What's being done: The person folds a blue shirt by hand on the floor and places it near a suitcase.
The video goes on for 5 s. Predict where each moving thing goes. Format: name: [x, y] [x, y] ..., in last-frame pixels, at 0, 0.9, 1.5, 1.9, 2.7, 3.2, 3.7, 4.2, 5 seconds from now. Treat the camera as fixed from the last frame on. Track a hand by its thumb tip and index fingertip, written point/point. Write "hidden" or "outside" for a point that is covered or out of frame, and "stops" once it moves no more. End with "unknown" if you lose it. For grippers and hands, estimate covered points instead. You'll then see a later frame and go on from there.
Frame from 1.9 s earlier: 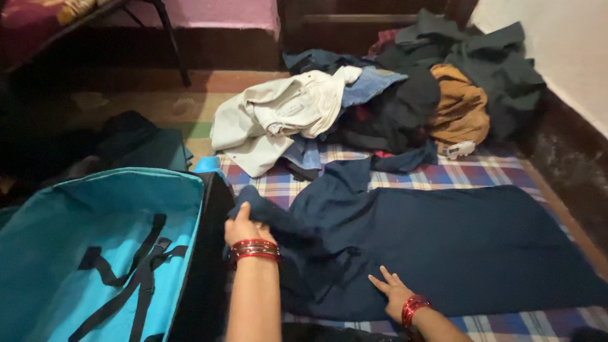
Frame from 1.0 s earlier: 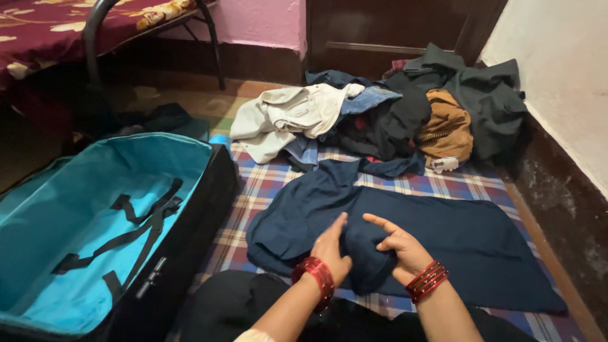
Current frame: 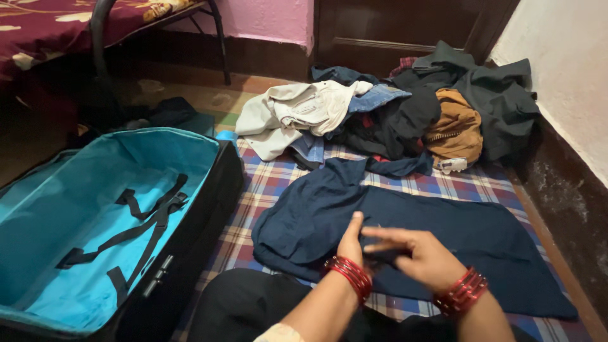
dark blue long-sleeved shirt: [399, 233] [402, 231] [401, 228] [401, 237] [395, 243] [387, 244] [386, 243] [389, 231] [388, 237]
left hand: [358, 221]/[372, 229] [349, 244]/[336, 244] [363, 262]/[369, 248] [346, 253]/[345, 243] [347, 259]/[352, 255] [338, 235]/[327, 222] [303, 236]/[296, 236] [304, 251]/[296, 240] [286, 256]/[283, 249]
right hand: [412, 256]/[376, 229] [462, 212]/[469, 202] [519, 207]/[526, 195] [517, 269]/[544, 277] [532, 268]/[545, 278] [536, 286]/[555, 305] [512, 282]/[540, 289] [347, 223]/[357, 212] [339, 249]/[346, 225]

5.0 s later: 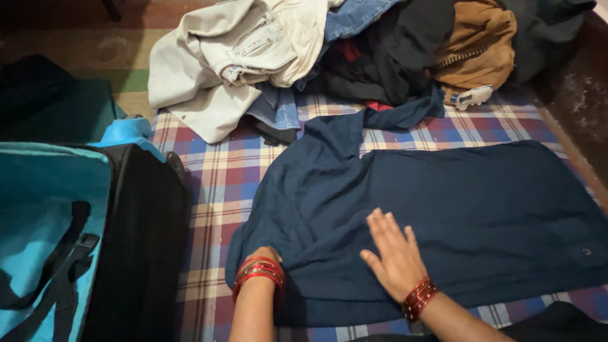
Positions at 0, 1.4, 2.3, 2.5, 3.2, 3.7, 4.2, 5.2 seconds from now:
dark blue long-sleeved shirt: [418, 228] [394, 224] [402, 219] [410, 226] [418, 227] [385, 199] [395, 202] [365, 209]
left hand: [283, 273]/[275, 260] [355, 251]/[355, 228] [414, 264]/[403, 224] [395, 265]/[375, 223] [284, 218]/[266, 200] [248, 202]/[232, 193] [228, 221]/[228, 216] [248, 208]/[229, 199]
right hand: [358, 261]/[361, 224] [362, 279]/[357, 243] [433, 275]/[442, 237] [484, 255]/[501, 224] [404, 207]/[408, 182] [276, 151]/[275, 141] [349, 234]/[344, 198] [302, 239]/[306, 203]

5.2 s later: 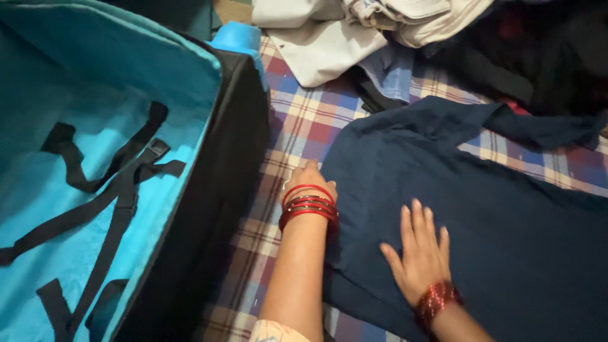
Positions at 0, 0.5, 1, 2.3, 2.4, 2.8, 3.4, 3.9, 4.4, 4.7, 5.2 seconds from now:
dark blue long-sleeved shirt: [485, 247] [487, 257] [481, 259] [506, 271] [497, 264] [506, 268] [507, 252] [515, 259] [519, 319] [497, 323] [514, 310]
left hand: [333, 184]/[314, 165] [337, 179]/[329, 167] [344, 182]/[333, 166] [408, 256]/[407, 238] [413, 250]/[408, 224] [484, 303]/[491, 248] [485, 201]/[485, 162] [443, 159]/[436, 140] [391, 221]/[381, 218] [375, 307]/[369, 296] [478, 306]/[482, 252]
right hand: [380, 244]/[400, 205] [331, 272]/[341, 227] [306, 291]/[291, 258] [457, 331]/[476, 279] [516, 325]/[543, 282] [580, 335]/outside [577, 242]/[600, 215] outside outside outside [534, 330]/[550, 288]

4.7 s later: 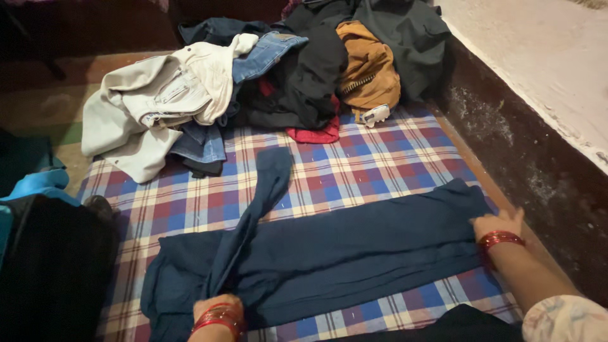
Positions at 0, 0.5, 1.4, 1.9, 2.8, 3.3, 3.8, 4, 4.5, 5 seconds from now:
dark blue long-sleeved shirt: [323, 261] [329, 246] [362, 246] [366, 242] [368, 240] [352, 248] [331, 257] [337, 254] [324, 247] [320, 251]
left hand: [233, 301]/[230, 297] [308, 257]/[296, 221] [358, 226]/[347, 209] [370, 219]/[363, 211] [368, 213]/[360, 208] [319, 222]/[312, 205] [242, 259]/[232, 230] [244, 250]/[229, 226] [207, 246]/[198, 229] [213, 243]/[209, 231]
right hand: [483, 222]/[474, 219] [343, 251]/[344, 220] [492, 180]/[486, 174] [398, 208]/[393, 186] [389, 216]/[398, 187] [435, 193]/[462, 183] [370, 220]/[390, 197] [377, 213]/[407, 199] [279, 247]/[282, 213] [253, 263]/[252, 248]

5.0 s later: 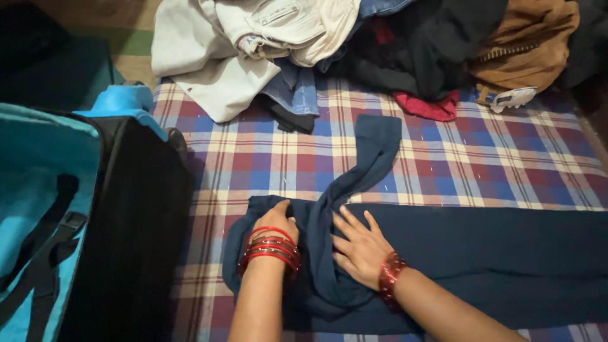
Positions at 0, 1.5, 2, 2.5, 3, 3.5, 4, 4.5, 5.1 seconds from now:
dark blue long-sleeved shirt: [432, 266] outside hidden outside [440, 262] [415, 269] [448, 266] [405, 255] [390, 258]
right hand: [337, 256]/[335, 236] outside unknown

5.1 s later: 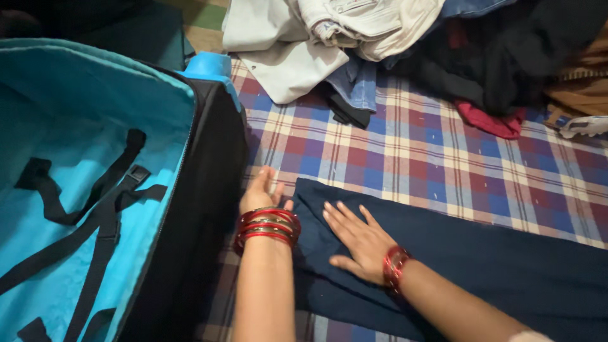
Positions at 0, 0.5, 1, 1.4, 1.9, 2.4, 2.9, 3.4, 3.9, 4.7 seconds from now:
dark blue long-sleeved shirt: [461, 280] [451, 276] [467, 292] [485, 298] [490, 295] [469, 292] [469, 294] [462, 283] [485, 297] [496, 295]
left hand: [262, 170]/[266, 167] [280, 177]/[282, 179] [324, 180]/[299, 182] [412, 239]/[410, 198] [428, 252]/[449, 217] [480, 278]/[481, 235] [478, 278]/[476, 235] [375, 267]/[368, 221] [367, 245]/[341, 200] [365, 236]/[335, 194]
right hand: [331, 262]/[326, 213] [321, 272]/[319, 221] [356, 259]/[371, 211] [417, 267]/[438, 233] [427, 263]/[436, 228] [479, 268]/[500, 240] [486, 271]/[503, 241] [557, 263]/[604, 268] [504, 257]/[548, 246] [391, 254]/[400, 218]

